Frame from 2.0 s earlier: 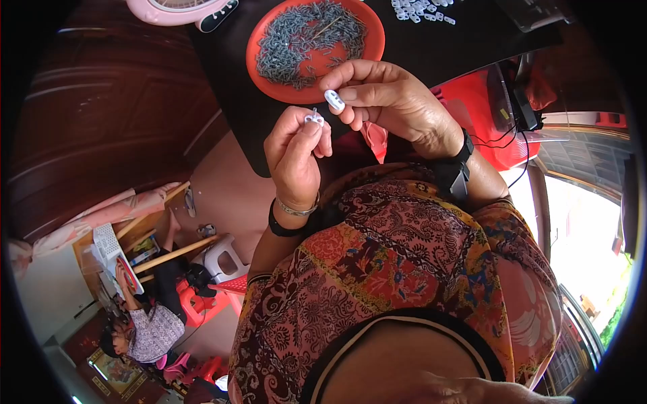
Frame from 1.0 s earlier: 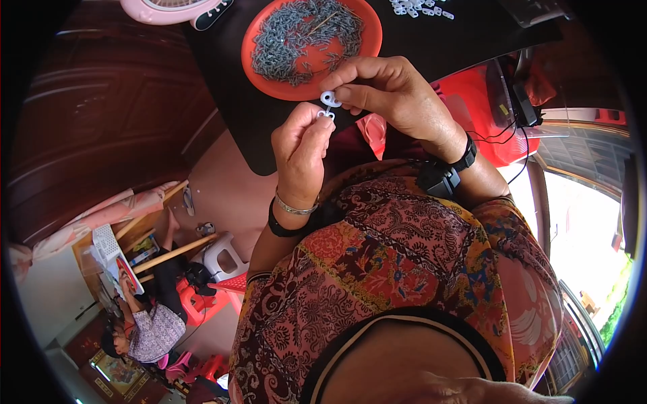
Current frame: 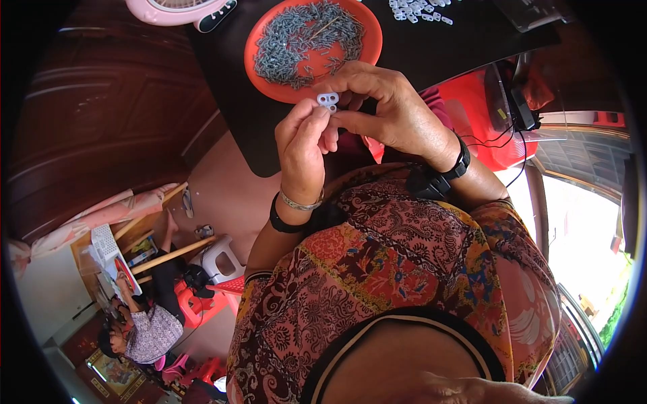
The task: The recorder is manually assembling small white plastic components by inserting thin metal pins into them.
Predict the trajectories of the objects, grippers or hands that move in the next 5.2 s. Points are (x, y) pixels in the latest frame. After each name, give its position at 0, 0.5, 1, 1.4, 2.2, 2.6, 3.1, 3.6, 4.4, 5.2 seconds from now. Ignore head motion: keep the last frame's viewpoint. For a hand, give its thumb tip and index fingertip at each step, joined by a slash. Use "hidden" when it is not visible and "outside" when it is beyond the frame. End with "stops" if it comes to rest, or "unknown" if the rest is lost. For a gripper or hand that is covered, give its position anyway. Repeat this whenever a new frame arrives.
small white plastic piece: (329, 109) (331, 112) (331, 117) (330, 117) (330, 101) (365, 93) hidden hidden hidden hidden
small white plastic piece: (328, 99) (328, 103) (331, 111) (330, 114) (330, 97) (366, 89) hidden hidden hidden hidden
left hand: (322, 106)/(331, 122) (318, 105)/(335, 117) (308, 104)/(330, 106) (309, 110)/(328, 112) (309, 95)/(323, 115) (333, 79)/(345, 99) (281, 95)/(295, 101) (308, 121)/(319, 127) (300, 77)/(308, 81) (294, 78)/(300, 82)
right hand: (338, 119)/(320, 90) (333, 123)/(318, 91) (330, 129)/(315, 101) (329, 129)/(319, 107) (328, 116)/(325, 91) (366, 109)/(368, 87) unknown

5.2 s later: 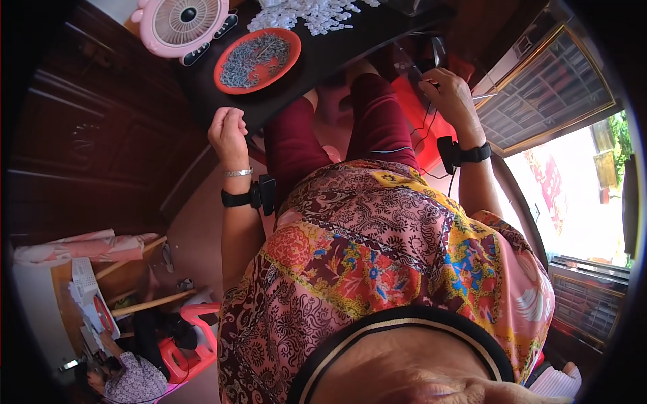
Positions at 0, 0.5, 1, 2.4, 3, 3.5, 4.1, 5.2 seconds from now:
left hand: (235, 109)/(241, 113) (233, 114)/(240, 117) (232, 111)/(237, 114) (242, 135)/(251, 141) (240, 138)/(249, 140) (231, 109)/(246, 95) (215, 75)/(243, 73) (252, 66)/(260, 72)
right hand: (425, 84)/(425, 78) (410, 94)/(411, 87) (399, 105)/(400, 97) (300, 28)/(297, 23) (282, 45)/(275, 42) (295, 73)/(286, 69) (339, 11)/(338, 7) (271, 68)/(263, 56)

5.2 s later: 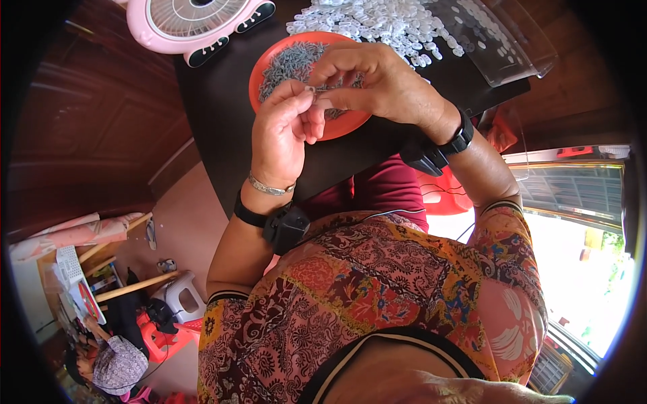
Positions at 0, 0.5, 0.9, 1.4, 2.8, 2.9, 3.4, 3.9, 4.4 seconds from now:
small white plastic piece: (312, 93) (301, 94) (286, 89) (276, 87) (281, 88) (281, 88) (291, 90) (296, 88) (299, 88)
left hand: (303, 91)/(311, 99) (288, 87)/(302, 94) (277, 88)/(291, 91) (270, 86)/(279, 95) (273, 84)/(285, 91) (274, 84)/(285, 90) (283, 85)/(295, 98) (294, 88)/(304, 98) (295, 89)/(305, 97)
right hand: (325, 101)/(319, 85) (313, 93)/(304, 79) (325, 89)/(317, 77) (336, 76)/(333, 71) (324, 112)/(325, 106) (327, 110)/(328, 104) (319, 72)/(313, 68) (316, 71)/(319, 74) (315, 70)/(311, 78)

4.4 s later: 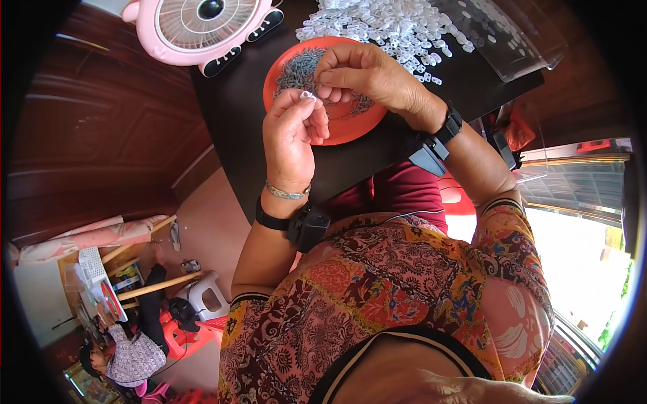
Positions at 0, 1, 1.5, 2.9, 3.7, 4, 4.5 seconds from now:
small white plastic piece: (308, 97) (314, 98) (322, 101) (316, 99) (317, 98) (322, 101) (326, 100)
small white plastic piece: hidden hidden hidden hidden (424, 56) (384, 62) (334, 95)
thin metal pin: (316, 85) (314, 91) (322, 97) (318, 94) (320, 93) (325, 95) (327, 95)
left hand: (305, 98)/(315, 105) (312, 97)/(323, 108) (321, 102)/(329, 115) (313, 100)/(320, 110) (314, 97)/(323, 108) (319, 100)/(327, 113) (318, 97)/(331, 110)
right hand: (322, 78)/(319, 85) (321, 87)/(319, 90) (329, 93)/(329, 96) (429, 58)/(429, 53) (425, 59)/(426, 51) (390, 63)/(381, 58) (343, 98)/(329, 88)

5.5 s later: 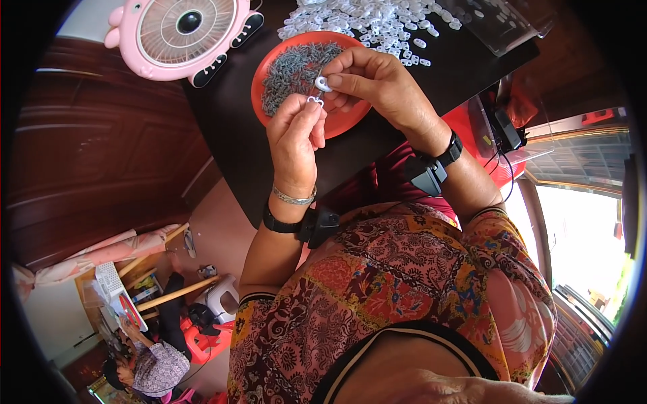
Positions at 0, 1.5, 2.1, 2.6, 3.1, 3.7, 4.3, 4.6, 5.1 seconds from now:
small white plastic piece: (315, 102) (314, 102) (316, 107) (317, 107) (311, 102) (314, 111) (315, 108) (335, 84) hidden
small white plastic piece: (323, 84) (315, 94) (317, 100) (318, 104) (312, 98) (314, 109) (315, 105) (336, 81) hidden
left hand: (313, 102)/(320, 116) (307, 100)/(318, 113) (305, 97)/(322, 107) (298, 99)/(318, 112) (293, 97)/(313, 115) (296, 104)/(315, 121) (298, 100)/(315, 117) (295, 105)/(315, 114) (294, 104)/(314, 112)
right hand: (333, 80)/(325, 76) (320, 109)/(314, 92) (318, 117)/(310, 92) (317, 116)/(309, 99) (312, 116)/(311, 96) (315, 124)/(311, 103) (318, 118)/(313, 97) (343, 97)/(339, 74) outside

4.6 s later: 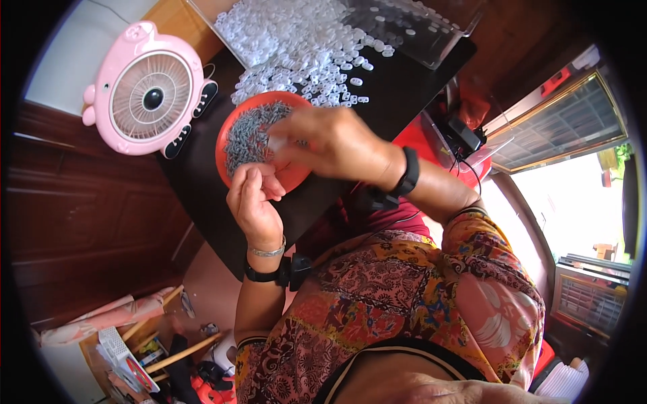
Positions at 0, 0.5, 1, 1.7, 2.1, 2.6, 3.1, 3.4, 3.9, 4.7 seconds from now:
small white plastic piece: hidden hidden (337, 68) (284, 169) (278, 168) (254, 165) (257, 165) (254, 163) (260, 162) (268, 165)
left hand: (250, 168)/(269, 172) (249, 166)/(269, 170) (256, 167)/(274, 171) (277, 166)/(283, 174) (277, 167)/(286, 178) (249, 166)/(262, 172) (252, 165)/(265, 171) (249, 163)/(262, 169) (255, 165)/(268, 171) (267, 167)/(276, 175)
right hand: (287, 153)/(278, 135) (362, 31)/(358, 21) (336, 74)/(334, 70) (297, 164)/(290, 157) (288, 166)/(283, 159) (279, 146)/(272, 139) (275, 150)/(264, 146) (290, 144)/(287, 141) (291, 146)/(284, 138) (268, 155)/(268, 158)

